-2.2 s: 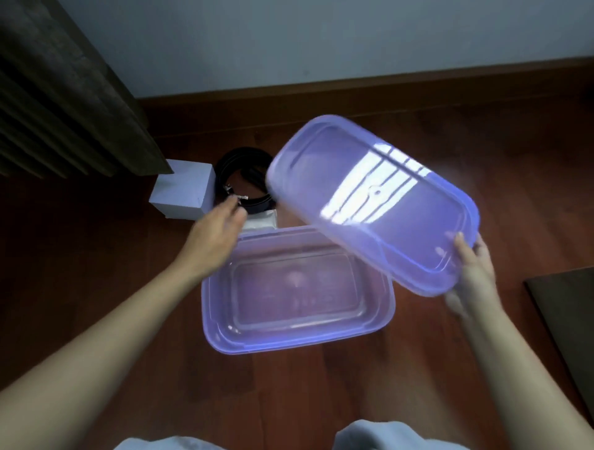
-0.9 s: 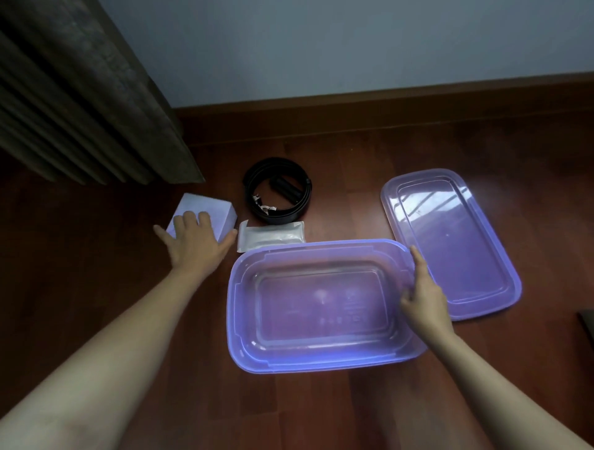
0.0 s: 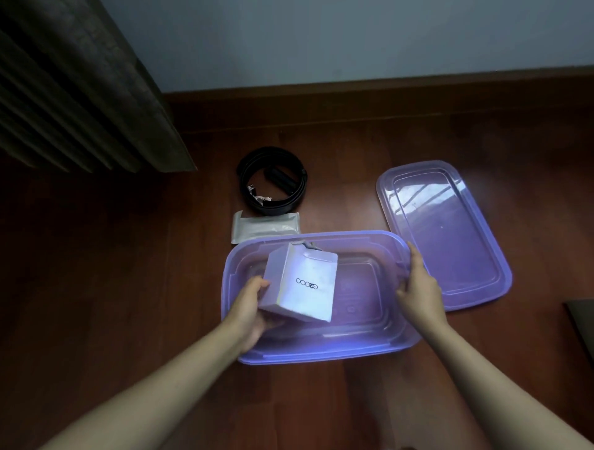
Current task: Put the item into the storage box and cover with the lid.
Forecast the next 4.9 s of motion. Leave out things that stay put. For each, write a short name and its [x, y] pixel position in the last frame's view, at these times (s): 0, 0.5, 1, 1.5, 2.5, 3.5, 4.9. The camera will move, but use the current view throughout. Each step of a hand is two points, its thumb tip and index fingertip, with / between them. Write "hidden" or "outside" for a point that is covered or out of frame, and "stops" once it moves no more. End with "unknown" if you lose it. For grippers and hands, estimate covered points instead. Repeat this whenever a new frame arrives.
small white cardboard box: [301, 282] [285, 282] [276, 283] stops
coiled black belt: [272, 181] [272, 181] [272, 181] [274, 183] [346, 188] [359, 250] [355, 295]
left hand: [268, 283]/[279, 275] [289, 333]/[310, 281] [285, 205]/[274, 188] [249, 177]/[238, 171] [306, 175]/[310, 167] [329, 256]/[317, 243] [249, 227]/[242, 216]
right hand: [408, 285]/[409, 243] [410, 287]/[410, 242] [408, 288]/[408, 242] [410, 286]/[411, 240] [430, 211]/[378, 226] [407, 255]/[404, 246] [407, 296]/[413, 248]

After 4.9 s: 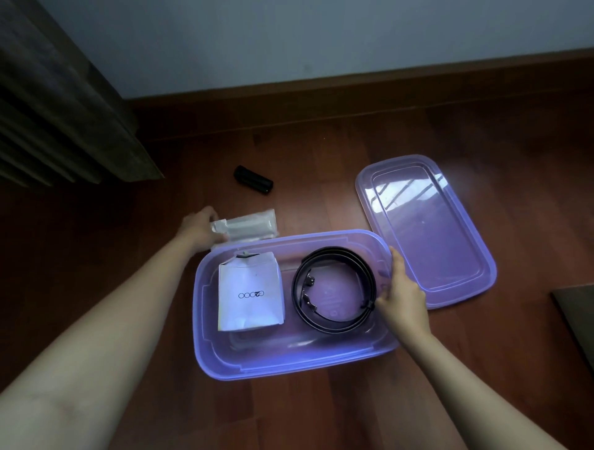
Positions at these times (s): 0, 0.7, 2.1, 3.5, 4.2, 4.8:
purple plastic lid: [426, 230] [426, 230] [426, 230] [350, 218] [298, 296] [305, 292]
white and clear plastic packet: [245, 227] [334, 259] [327, 266] stops
small black flashlight: [253, 180] [253, 180] [297, 184] [340, 300] stops
left hand: [224, 234]/[216, 223] [313, 265]/[322, 273] [307, 199]/[291, 196] [219, 154]/[258, 173] [206, 287]/[187, 264] [203, 267]/[195, 256]
right hand: [389, 296]/[393, 245] [372, 292]/[362, 249] [361, 295]/[352, 254] [452, 240]/[448, 213] [380, 283]/[392, 260] [380, 254]/[399, 238]

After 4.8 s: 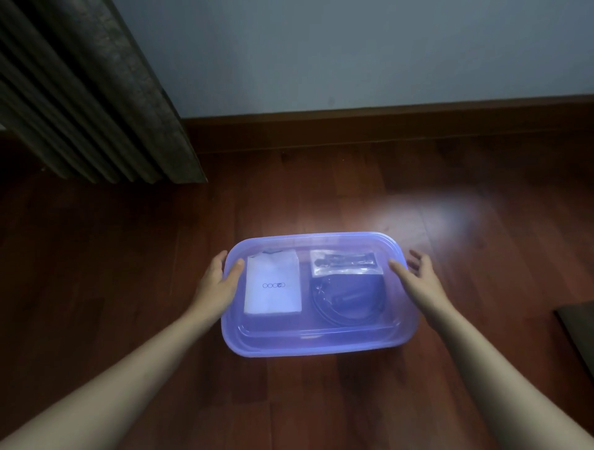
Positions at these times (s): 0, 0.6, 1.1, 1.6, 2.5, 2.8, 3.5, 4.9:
purple plastic lid: [320, 292] [319, 292] [319, 293] [318, 293] [319, 292] [319, 292] [256, 244] outside
purple plastic storage box: [320, 298] [320, 298] [320, 298] [320, 298] [320, 298] [319, 297] [252, 250] outside
left hand: [236, 256]/[227, 249] [230, 237]/[237, 254] [230, 258]/[241, 270] [230, 284]/[234, 315] [238, 282]/[235, 309] [241, 285]/[236, 312] [176, 253]/[174, 279] outside
right hand: [390, 257]/[408, 246] [387, 230]/[380, 253] [406, 246]/[399, 256] [404, 276]/[399, 302] [384, 237]/[377, 260] [393, 237]/[386, 243] [320, 235]/[326, 238] [14, 205]/[67, 205]

